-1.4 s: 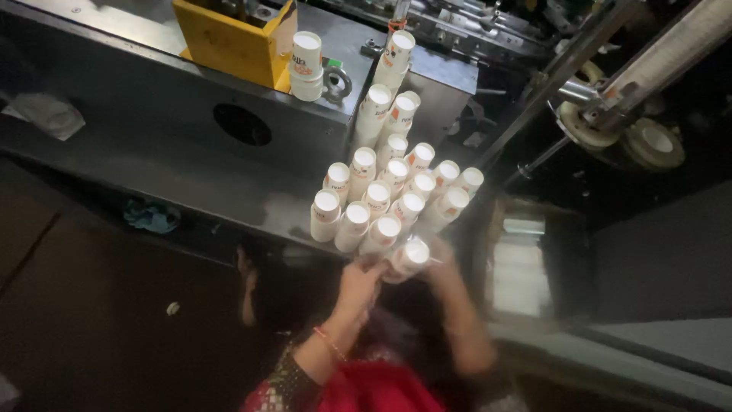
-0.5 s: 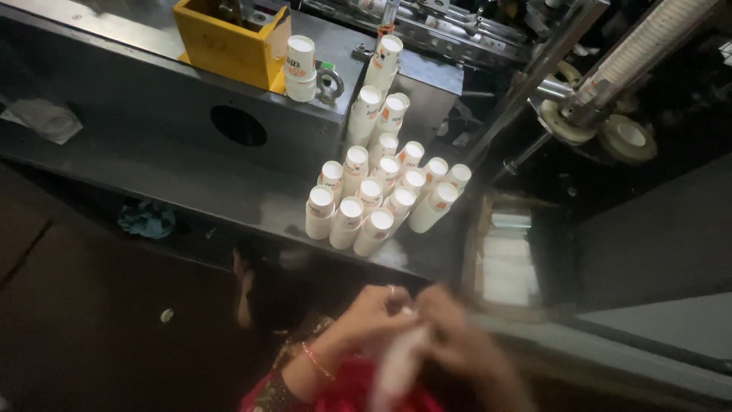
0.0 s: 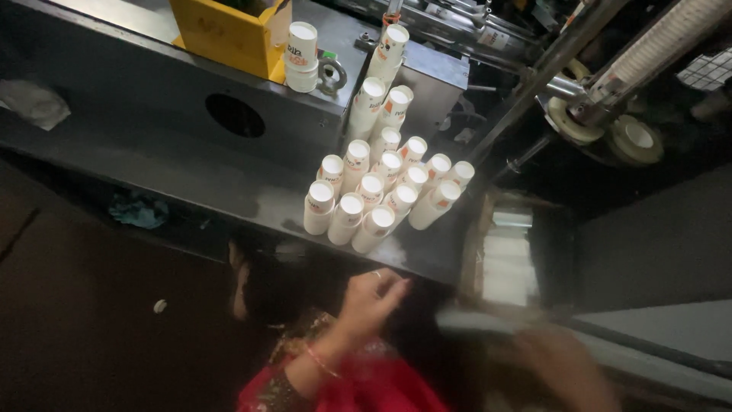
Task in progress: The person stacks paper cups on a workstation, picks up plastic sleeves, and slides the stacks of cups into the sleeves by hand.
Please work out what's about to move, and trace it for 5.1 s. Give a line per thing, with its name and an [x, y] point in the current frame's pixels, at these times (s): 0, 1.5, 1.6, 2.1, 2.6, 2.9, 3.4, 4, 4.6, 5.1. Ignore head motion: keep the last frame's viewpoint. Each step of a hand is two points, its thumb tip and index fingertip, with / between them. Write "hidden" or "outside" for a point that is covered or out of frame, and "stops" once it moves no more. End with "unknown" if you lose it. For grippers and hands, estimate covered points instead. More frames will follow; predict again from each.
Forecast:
stack of white paper cups: [435, 204] [406, 242] [395, 246] [396, 244] [396, 244] [396, 244] [396, 244] [386, 281] [405, 349] hidden
clear plastic sleeve: hidden [376, 343] [372, 344] [387, 318] [389, 311] [401, 321] [424, 301] [391, 289] [409, 341] hidden
left hand: [406, 283]/[403, 287] [396, 315]/[398, 308] [399, 318]/[403, 312] [385, 293]/[389, 290] [374, 290]/[385, 270] [386, 284]/[388, 302] [404, 292]/[408, 288] [368, 266]/[369, 265] [425, 331]/[425, 308] [402, 283]/[404, 283]
right hand: [524, 344]/[523, 336] [411, 244]/[426, 238] [404, 250]/[417, 241] [409, 307]/[409, 302] [408, 297]/[405, 297] [419, 289]/[413, 294] [419, 253]/[418, 261] [398, 256]/[399, 248] [450, 281]/[454, 267] [543, 356]/[552, 355]

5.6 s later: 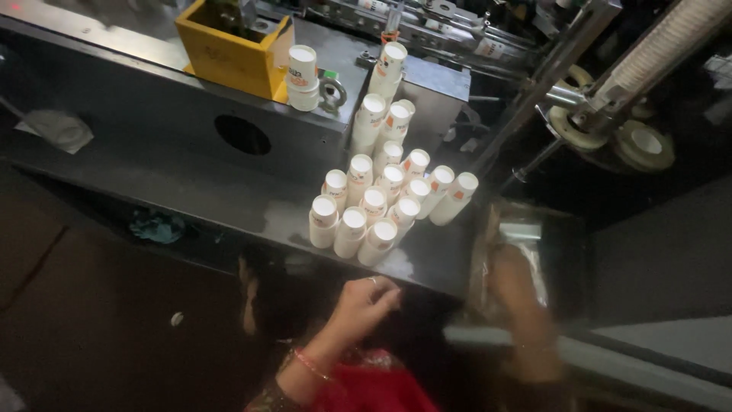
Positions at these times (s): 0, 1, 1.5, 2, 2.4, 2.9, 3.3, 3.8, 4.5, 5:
stack of white paper cups: [454, 198] [454, 198] [451, 201] [415, 253] [407, 256] [407, 256] [407, 256] [413, 260] [403, 358] [415, 365]
clear plastic sleeve: hidden [417, 327] [415, 365] [412, 353] [415, 326] [426, 330] [448, 322] [427, 242] [403, 352] [417, 361]
left hand: [397, 294]/[396, 296] [408, 305]/[410, 300] [420, 328]/[410, 326] [417, 333]/[420, 333] [405, 303]/[417, 287] [398, 297]/[405, 300] [428, 345]/[426, 340] [401, 255]/[399, 253] [402, 277]/[407, 270] [442, 344]/[442, 323]
right hand: [491, 273]/[495, 260] [434, 313]/[430, 306] [458, 191]/[469, 182] [418, 257]/[433, 239] [412, 309]/[408, 292] [420, 305]/[426, 310] [405, 296]/[408, 297] [435, 247]/[439, 239] [399, 314]/[399, 307] [440, 360]/[434, 348]

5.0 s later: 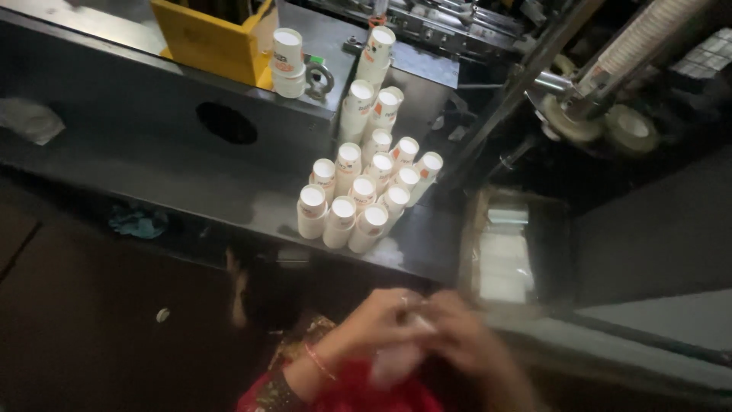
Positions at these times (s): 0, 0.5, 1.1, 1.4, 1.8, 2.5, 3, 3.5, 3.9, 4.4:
clear plastic sleeve: hidden hidden [503, 249] [451, 299] [416, 312] [395, 306] [419, 314] [410, 309] [424, 317] [421, 323]
left hand: [426, 331]/[426, 310] [398, 285]/[397, 286] [402, 284]/[402, 287] [429, 286]/[426, 272] [402, 286]/[398, 289] [384, 289]/[389, 292] [387, 275]/[393, 281] [405, 289]/[406, 288] [405, 319]/[404, 298] [402, 309]/[399, 301]
right hand: [425, 346]/[418, 335] [512, 277]/[509, 273] [512, 233]/[505, 230] [456, 278]/[455, 275] [411, 219]/[413, 212] [424, 290]/[418, 268] [417, 297]/[422, 292] [404, 292]/[422, 292] [403, 310]/[405, 310] [409, 319]/[392, 321]

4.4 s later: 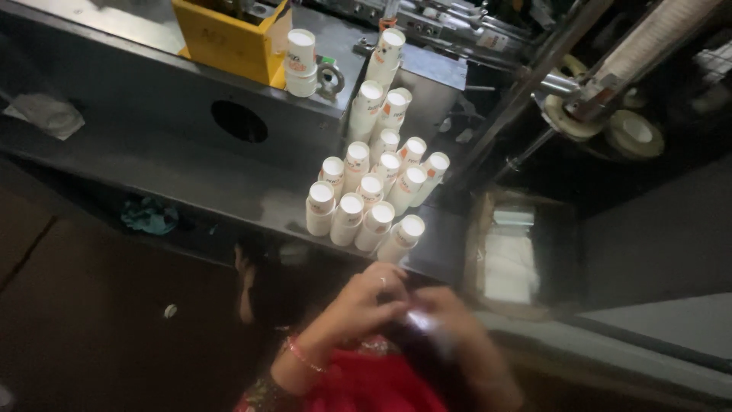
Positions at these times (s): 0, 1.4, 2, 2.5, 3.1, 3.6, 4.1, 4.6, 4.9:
stack of white paper cups: [401, 239] [398, 242] [375, 317] [402, 350] hidden hidden hidden hidden hidden
clear plastic sleeve: [423, 323] [415, 249] [376, 321] [400, 351] hidden hidden hidden hidden hidden
clear plastic sleeve: hidden hidden hidden hidden hidden hidden hidden [440, 305] [424, 308]
left hand: [405, 308]/[402, 300] [386, 239]/[391, 240] [372, 260]/[372, 255] [415, 320]/[414, 314] [407, 292]/[406, 293] [402, 289]/[400, 290] [401, 285]/[400, 287] [421, 279]/[424, 266] [407, 278]/[416, 275]
right hand: [411, 318]/[395, 319] [426, 229]/[426, 225] [388, 265]/[387, 260] [412, 341]/[414, 316] [522, 265]/[517, 264] [511, 261]/[507, 250] [511, 254]/[505, 248] [447, 291]/[442, 290] [440, 280]/[429, 290]

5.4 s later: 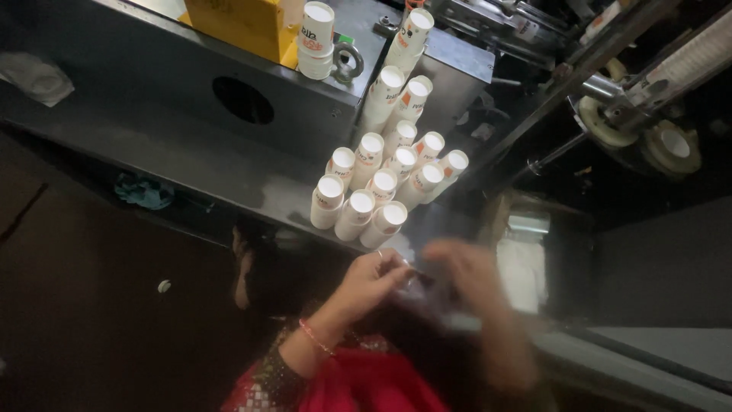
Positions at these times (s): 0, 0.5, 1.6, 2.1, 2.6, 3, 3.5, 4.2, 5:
stack of white paper cups: [417, 187] [413, 227] [409, 238] [409, 238] [409, 238] [409, 238] [409, 238] [417, 243] [414, 360]
clear plastic sleeve: [421, 298] [391, 328] [423, 315] [418, 310] [419, 319] [427, 328] [431, 305] [437, 255] [413, 355]
left hand: [409, 272]/[408, 276] [405, 293]/[392, 294] [400, 286]/[401, 281] [396, 279]/[394, 282] [400, 285]/[403, 278] [398, 279]/[399, 281] [402, 295]/[407, 296] [406, 250]/[408, 249] [421, 279]/[425, 272]
right hand: [439, 257]/[430, 254] [421, 224]/[427, 206] [454, 290]/[446, 296] [439, 288]/[421, 287] [429, 297]/[434, 299] [430, 303]/[428, 303] [412, 303]/[421, 302] [441, 233]/[438, 230] [410, 316]/[411, 302]

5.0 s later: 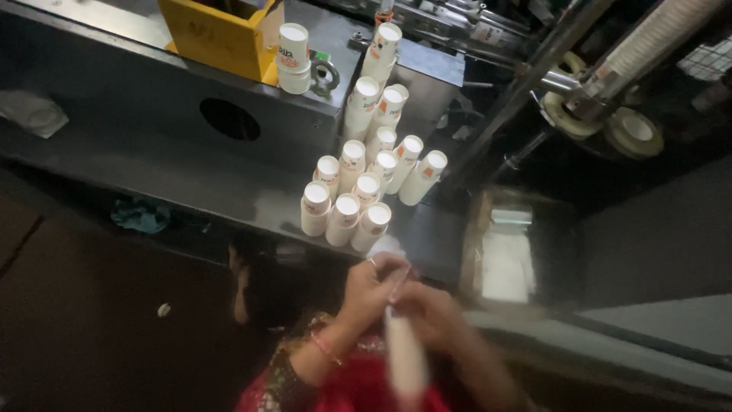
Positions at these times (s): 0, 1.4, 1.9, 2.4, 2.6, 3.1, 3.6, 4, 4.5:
stack of white paper cups: [423, 179] [423, 179] [423, 179] [423, 179] [419, 182] [387, 248] stops
clear plastic sleeve: hidden [506, 246] [470, 289] [396, 312] [374, 340] [393, 346] [399, 325] [404, 322] [406, 251]
left hand: [405, 274]/[408, 267] [401, 294]/[402, 292] [440, 268]/[439, 265] [377, 270]/[381, 275] [387, 314]/[376, 316] [384, 325]/[384, 323] [388, 297]/[395, 295] [403, 326]/[395, 325] [377, 244]/[377, 241]
right hand: [399, 312]/[398, 298] [484, 259]/[484, 252] [486, 280]/[483, 278] [424, 268]/[410, 276] [432, 176]/[442, 168] [396, 254]/[406, 237] [416, 303]/[411, 313] [401, 298]/[405, 301] [407, 221]/[404, 217]

